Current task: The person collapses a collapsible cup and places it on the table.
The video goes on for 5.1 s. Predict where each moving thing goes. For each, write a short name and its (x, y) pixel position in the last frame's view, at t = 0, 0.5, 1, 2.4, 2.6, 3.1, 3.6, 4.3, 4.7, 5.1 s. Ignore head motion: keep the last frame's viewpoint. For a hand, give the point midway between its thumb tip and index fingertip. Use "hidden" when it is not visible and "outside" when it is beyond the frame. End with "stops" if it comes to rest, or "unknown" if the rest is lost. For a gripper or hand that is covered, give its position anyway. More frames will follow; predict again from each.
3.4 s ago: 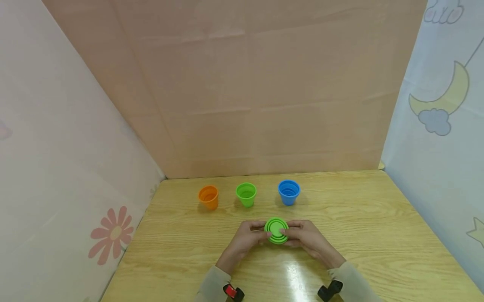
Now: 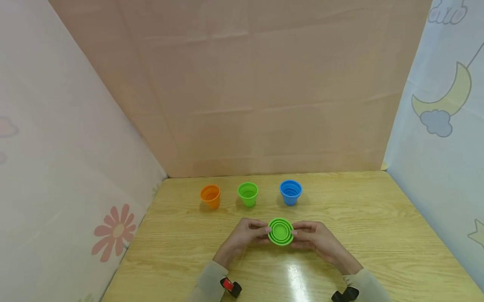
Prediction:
green collapsible cup: (281, 232) (282, 232) (285, 228) (339, 205) (341, 204) (337, 200) stops
left hand: (276, 231) (276, 234) (278, 227) (335, 204) (337, 203) (334, 201) (332, 200) (331, 209) (322, 220) (299, 211)
right hand: (295, 234) (295, 235) (299, 231) (360, 207) (360, 205) (354, 201) (353, 200) (356, 200) (352, 193) (331, 194)

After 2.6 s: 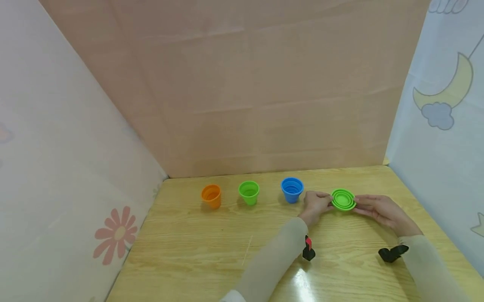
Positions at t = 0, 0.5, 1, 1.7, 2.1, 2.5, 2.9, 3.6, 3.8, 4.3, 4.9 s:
blue collapsible cup: (292, 189) (292, 189) (292, 189) (292, 189) (292, 189) (292, 189) (292, 189) (293, 188) (292, 188) (291, 190) (289, 200)
left hand: (339, 199) (336, 198) (334, 196) (333, 206) (324, 217) (301, 209) (287, 199) (293, 190) (292, 190) (292, 191) (290, 203)
right hand: (363, 201) (356, 197) (355, 196) (358, 196) (353, 189) (333, 190) (315, 192) (303, 189) (301, 190) (300, 192) (299, 203)

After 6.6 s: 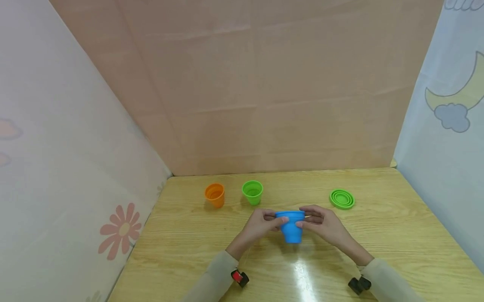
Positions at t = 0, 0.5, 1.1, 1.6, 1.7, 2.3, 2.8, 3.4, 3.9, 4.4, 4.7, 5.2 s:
right hand: (305, 218) (306, 218) (306, 219) (305, 221) (306, 221) (307, 220) (302, 224) stops

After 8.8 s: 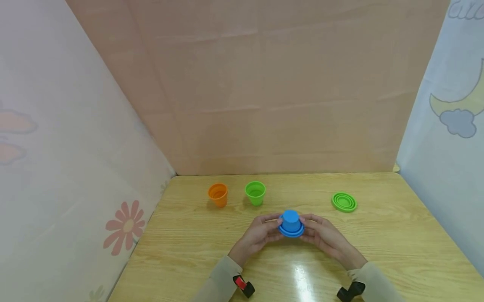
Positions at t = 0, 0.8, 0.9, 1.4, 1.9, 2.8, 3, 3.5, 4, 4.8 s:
blue collapsible cup: (291, 224) (291, 230) (292, 230) (294, 235) (294, 234) (292, 230) stops
left hand: (288, 220) (291, 224) (292, 224) (297, 230) (296, 230) (291, 227) (290, 225) (289, 224) (290, 226) (293, 226)
right hand: (304, 222) (299, 229) (300, 229) (302, 232) (303, 233) (301, 231) stops

